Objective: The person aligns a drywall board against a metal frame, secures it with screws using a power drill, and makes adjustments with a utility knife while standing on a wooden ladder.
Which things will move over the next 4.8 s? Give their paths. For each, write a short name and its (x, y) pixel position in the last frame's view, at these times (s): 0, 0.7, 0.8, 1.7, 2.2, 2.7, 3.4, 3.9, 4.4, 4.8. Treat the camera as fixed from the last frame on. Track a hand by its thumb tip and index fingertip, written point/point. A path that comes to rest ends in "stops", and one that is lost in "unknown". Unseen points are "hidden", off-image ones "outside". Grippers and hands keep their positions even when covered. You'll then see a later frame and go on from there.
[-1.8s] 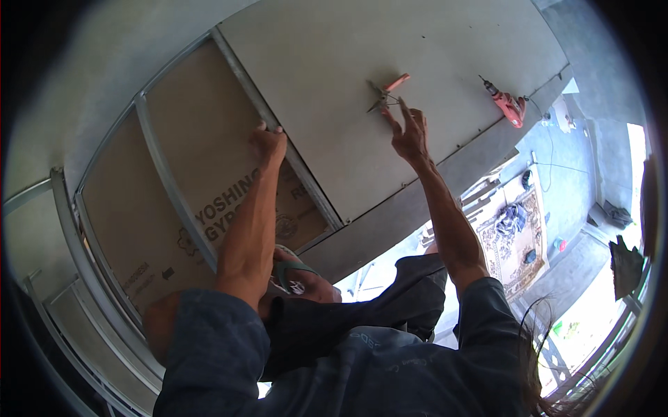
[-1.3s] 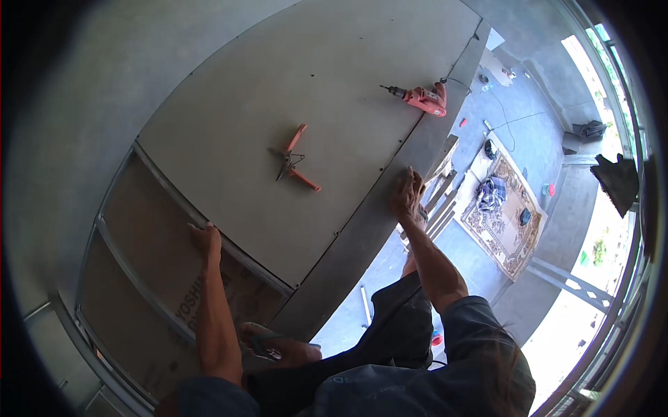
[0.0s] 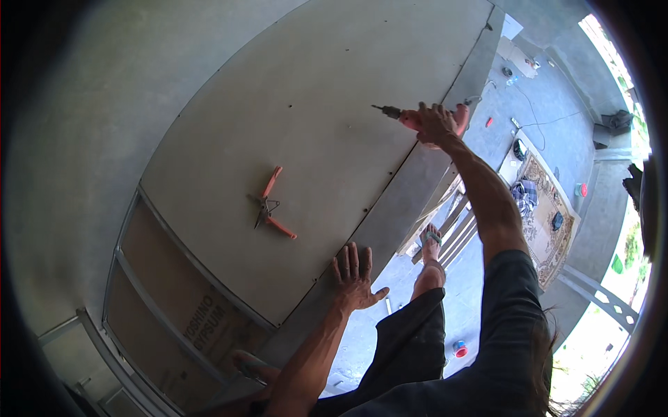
red corded power drill: (426, 121) (410, 343) (387, 345) (307, 356) (316, 351) (313, 352) (307, 336) (306, 335) (303, 326) (296, 331)
left hand: (387, 290)/(365, 249) (365, 283)/(373, 265) (345, 287)/(378, 276) (295, 313)/(317, 319) (297, 312)/(320, 314) (299, 314)/(319, 316) (295, 303)/(315, 306) (293, 304)/(316, 306) (287, 303)/(315, 304) (284, 307)/(311, 306)
right hand: (424, 135)/(423, 106) (410, 351)/(418, 305) (388, 357)/(398, 312) (311, 388)/(308, 353) (328, 380)/(338, 356) (322, 379)/(312, 349) (312, 368)/(308, 337) (315, 365)/(307, 335) (319, 358)/(317, 337) (300, 367)/(302, 337)

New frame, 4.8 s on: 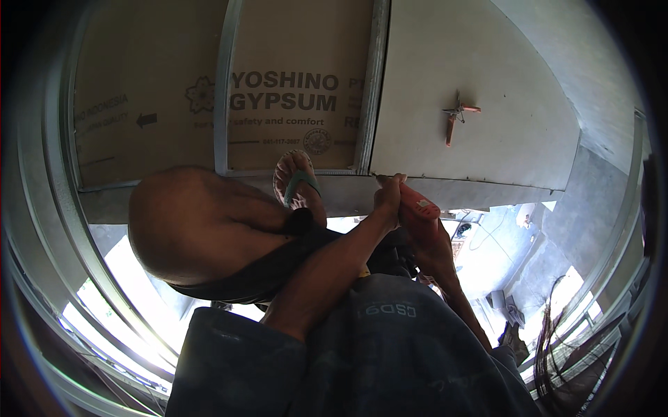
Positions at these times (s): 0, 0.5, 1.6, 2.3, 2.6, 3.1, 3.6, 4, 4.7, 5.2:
red corded power drill: (419, 205) (418, 205) (420, 205) (420, 205) (434, 213) (541, 131) outside outside outside outside
left hand: (402, 173)/(401, 187) (404, 173)/(404, 187) (405, 170)/(407, 186) (404, 171)/(407, 186) (417, 174)/(422, 190) (374, 141)/(349, 114) unknown
right hand: (406, 237)/(421, 213) (410, 235)/(423, 212) (417, 240)/(426, 213) (413, 239)/(428, 212) (428, 251)/(444, 218) (540, 184)/(545, 161) outside outside outside outside

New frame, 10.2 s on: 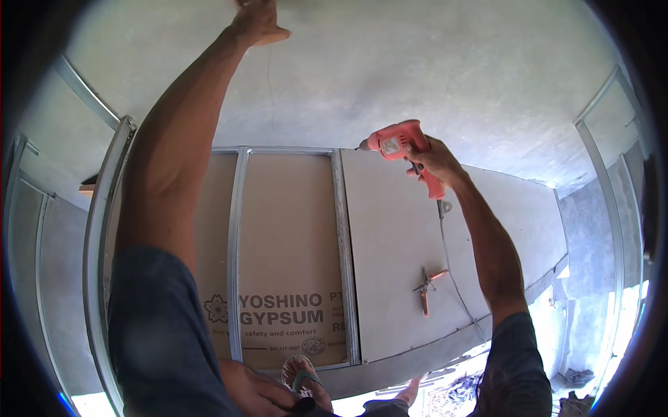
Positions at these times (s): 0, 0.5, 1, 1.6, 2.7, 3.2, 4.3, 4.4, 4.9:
red corded power drill: (400, 142) (471, 277) (476, 335) (474, 344) (454, 347) stops
left hand: (284, 33)/outside (319, 181)/(305, 179) (369, 258)/(364, 259) (391, 285)/(389, 278) (360, 272)/(353, 268) (346, 271)/(331, 262) (349, 277)/(337, 260) stops
right hand: (405, 147)/(407, 148) (466, 274)/(456, 265) (469, 345)/(456, 332) (466, 352)/(455, 341) (453, 359)/(445, 349) (446, 355)/(433, 356) (448, 348)/(440, 351) stops

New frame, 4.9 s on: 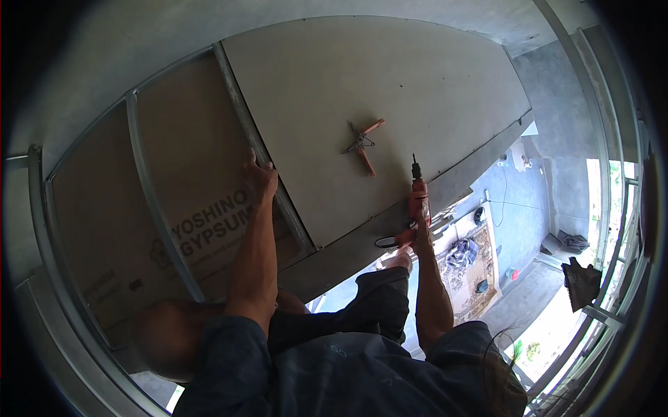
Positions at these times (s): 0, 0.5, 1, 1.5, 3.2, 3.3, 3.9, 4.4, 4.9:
red corded power drill: (419, 202) (414, 200) (419, 187) (417, 184) stops
orange-handled tin snips: (362, 141) (362, 141) (362, 141) (362, 141) (369, 140) (358, 140) (358, 113) (236, 146) (205, 109)
left hand: (267, 163)/(247, 150) (264, 163)/(246, 150) (265, 162)/(246, 150) (265, 162)/(246, 152) (274, 164)/(257, 153) (269, 168)/(251, 153) (276, 166)/(257, 153) (281, 165)/(263, 151) (292, 164)/(273, 154)
right hand: (420, 210)/(412, 217) (430, 209)/(417, 216) (425, 192)/(416, 200) (438, 191)/(425, 194) (359, 148)/(370, 135) (353, 151)/(361, 136) (335, 144)/(344, 121) (266, 239)/(226, 166) (225, 142)/(209, 131)

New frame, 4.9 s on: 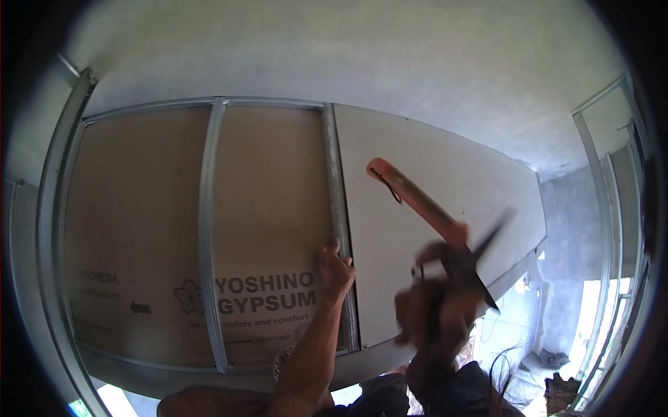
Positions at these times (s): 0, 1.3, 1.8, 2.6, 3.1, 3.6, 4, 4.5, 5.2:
orange-handled tin snips: (451, 250) (307, 151) (365, 354) (342, 365) (328, 373) (336, 368) (335, 357) (332, 366) (333, 369)
left hand: (350, 257)/(334, 240) (346, 255)/(330, 238) (334, 256)/(317, 232) (345, 295)/(325, 259) (341, 293)/(323, 257) (338, 293)/(326, 257) (337, 290)/(327, 252) (338, 292)/(328, 256) (335, 291)/(326, 258)
right hand: (458, 291)/(417, 259) (308, 154)/(300, 136) (375, 367)/(366, 349) (349, 373)/(337, 352) (340, 378)/(332, 351) (343, 380)/(333, 356) (339, 372)/(333, 343) (335, 376)/(326, 350) (338, 381)/(330, 357)

